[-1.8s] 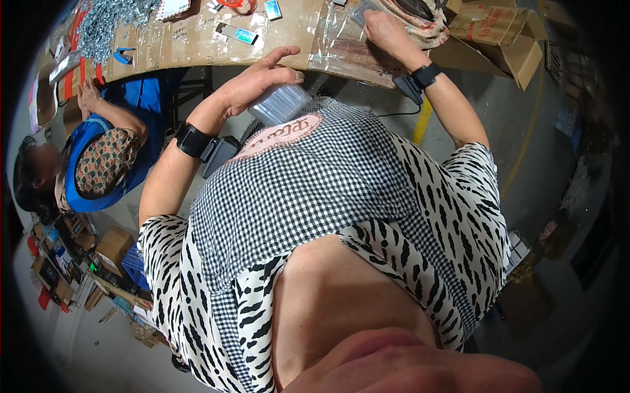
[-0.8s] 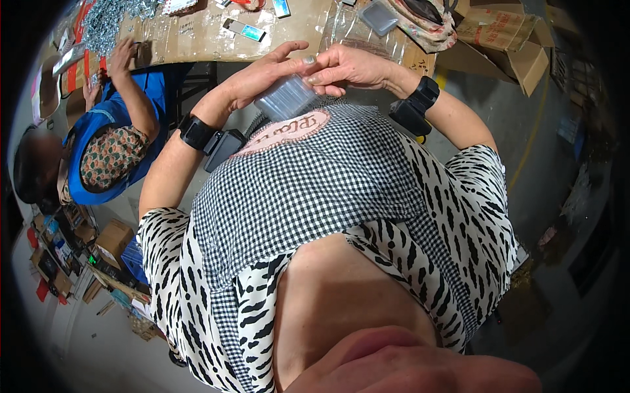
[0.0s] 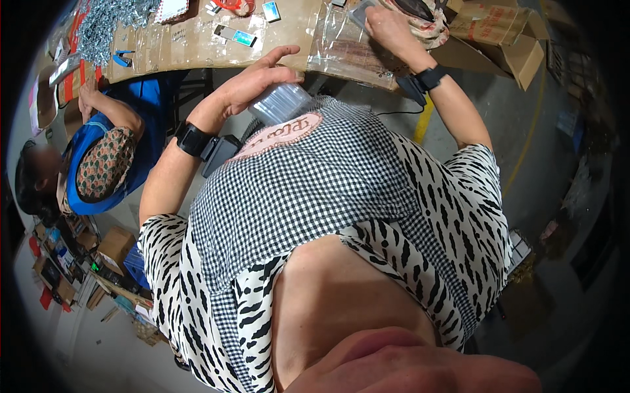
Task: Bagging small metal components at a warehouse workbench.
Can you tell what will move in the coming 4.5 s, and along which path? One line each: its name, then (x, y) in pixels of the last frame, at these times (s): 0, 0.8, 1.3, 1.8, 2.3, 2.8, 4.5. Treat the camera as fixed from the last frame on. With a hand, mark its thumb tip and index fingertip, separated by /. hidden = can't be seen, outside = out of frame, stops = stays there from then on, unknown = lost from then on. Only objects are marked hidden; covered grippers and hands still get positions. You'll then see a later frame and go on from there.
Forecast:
stack of clear plastic blister trays: (280, 103) (274, 104) (268, 109) (249, 183) (297, 101) (297, 99) (280, 104)
clear plastic blister tray: hidden hidden (293, 91) (296, 156) outside (388, 6) hidden
left hand: (295, 76)/(298, 54) (285, 61)/(291, 54) (288, 81)/(288, 56) (264, 152)/(274, 89) (315, 68)/(315, 42) (314, 67)/(317, 43) (296, 72)/(298, 52)
right hand: (369, 11)/(367, 1) (287, 94)/(292, 96) (294, 92)/(291, 97) (298, 131)/(308, 140) outside/(421, 2) (390, 16)/(390, 15) (297, 84)/(305, 92)

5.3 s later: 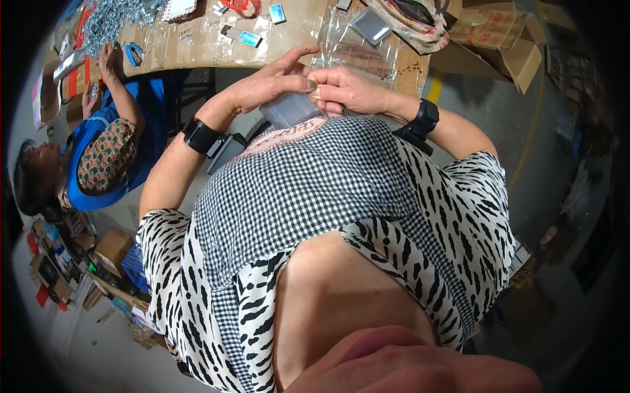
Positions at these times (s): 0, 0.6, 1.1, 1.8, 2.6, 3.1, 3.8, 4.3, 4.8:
clear plastic blister tray: (312, 93) (316, 80) (365, 20) (363, 22) hidden hidden hidden hidden hidden
left hand: (308, 86)/(319, 52) (297, 85)/(314, 63) (301, 76)/(313, 53) (298, 79)/(302, 60) (299, 75)/(304, 62) (296, 68)/(301, 59) (291, 57)/(298, 55) (286, 55)/(295, 53) (297, 73)/(300, 54)
right hand: (313, 92)/(314, 100) (328, 71)/(329, 75) (366, 21)/(372, 19) (366, 27)/(365, 25) (331, 54)/(332, 54) (299, 93)/(298, 97) (294, 91)/(301, 95) (294, 82)/(299, 95) (296, 84)/(298, 93)

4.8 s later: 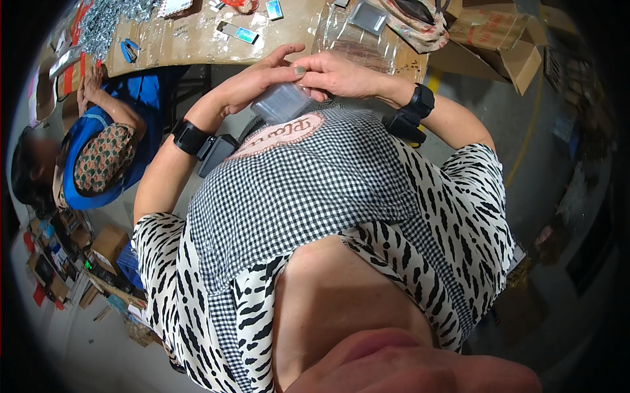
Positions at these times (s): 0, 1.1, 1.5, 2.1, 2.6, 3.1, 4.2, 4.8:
clear plastic blister tray: (304, 85) (373, 17) (370, 16) hidden hidden hidden hidden hidden
clear plastic blister tray: hidden hidden hidden hidden hidden (305, 86) (368, 18) (362, 22)
left hand: (298, 70)/(302, 50) (295, 75)/(306, 52) (301, 69)/(311, 48) (290, 60)/(295, 51) (293, 55)/(299, 49) (302, 70)/(304, 49) stops
right hand: (297, 82)/(298, 91) (384, 22)/(374, 9) (373, 22)/(371, 20) (302, 79)/(303, 83) (297, 80)/(299, 91) (300, 86)/(295, 91) (377, 29)/(375, 27) (359, 31)/(358, 26)

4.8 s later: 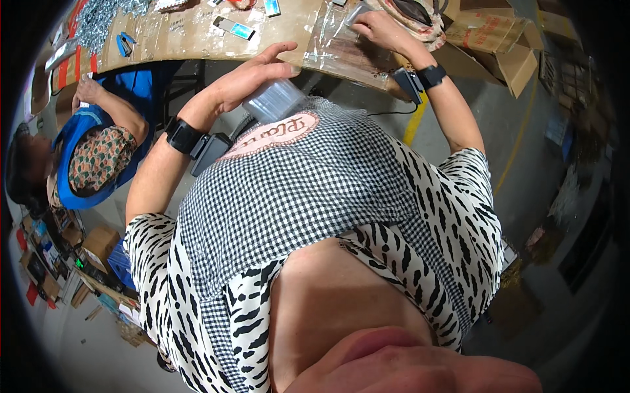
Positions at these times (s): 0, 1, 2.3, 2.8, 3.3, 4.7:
clear plastic blister tray: hidden (290, 85) (352, 20) hidden hidden hidden
clear plastic blister tray: hidden hidden hidden hidden (296, 86) (367, 16)
left hand: (292, 70)/(296, 50) (285, 71)/(292, 47) (280, 73)/(291, 46) (284, 64)/(289, 48) (295, 68)/(299, 45) (295, 70)/(304, 41)
right hand: (355, 26)/(353, 21) (286, 85)/(292, 92) (354, 29)/(358, 26) (286, 92)/(290, 95) (296, 82)/(295, 90) (372, 23)/(370, 18)

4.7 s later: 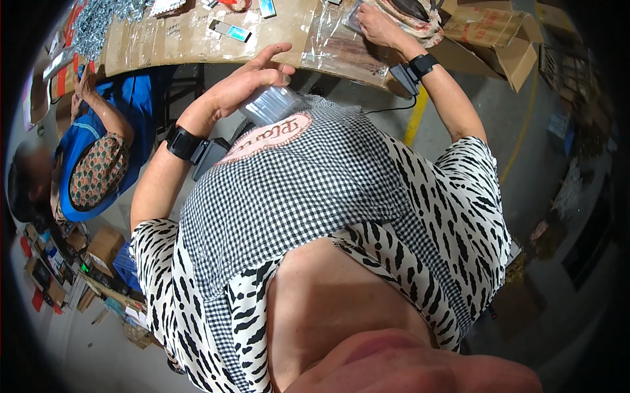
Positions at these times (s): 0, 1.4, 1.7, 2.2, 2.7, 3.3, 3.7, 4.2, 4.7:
stack of clear plastic blister trays: (270, 105) (392, 110) (281, 127) (250, 117) (256, 113) (261, 109) (258, 109) (255, 112) (255, 115)
clear plastic blister tray: hidden hidden hidden (266, 91) (292, 79) (349, 16) hidden hidden hidden
left hand: (281, 79)/(291, 49) (465, 71)/(407, 9) (310, 78)/(310, 35) (259, 91)/(269, 69) (268, 88)/(280, 67) (270, 81)/(282, 63) (266, 80)/(276, 64) (265, 76)/(271, 65) (267, 89)/(274, 67)
right hand: (363, 24)/(360, 19) (441, 85)/(434, 96) (326, 105)/(326, 112) (271, 91)/(273, 95) (308, 64)/(300, 67) (355, 24)/(355, 23) (317, 35)/(323, 35) (268, 102)/(274, 108) (273, 103)/(276, 110)

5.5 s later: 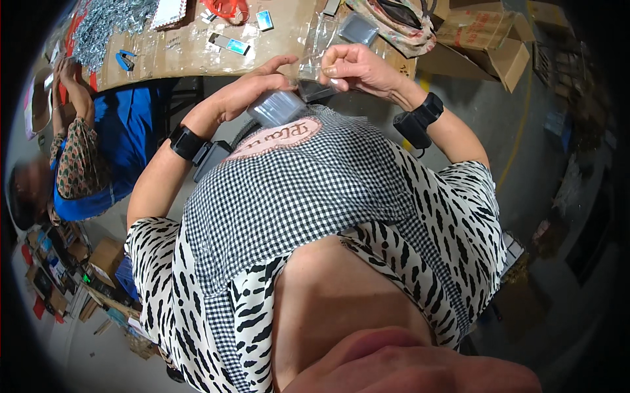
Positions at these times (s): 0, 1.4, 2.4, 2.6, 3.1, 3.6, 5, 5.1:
clear plastic blister tray: (315, 81) (347, 29) hidden hidden hidden hidden hidden hidden
clear plastic blister tray: hidden hidden hidden hidden hidden (293, 91) (303, 82) (305, 82)
left hand: (290, 85)/(296, 64) (292, 80)/(297, 65) (298, 73)/(302, 61) (297, 71)/(302, 60) (290, 68)/(292, 62) (289, 80)/(294, 67) (290, 82)/(291, 88) (291, 82)/(294, 85)
right hand: (329, 66)/(327, 71) (351, 37)/(356, 32) (366, 27)/(362, 4) (365, 25)/(361, 5) (293, 91)/(290, 94) (292, 86)/(289, 95) (313, 67)/(307, 79) (314, 71)/(306, 81)

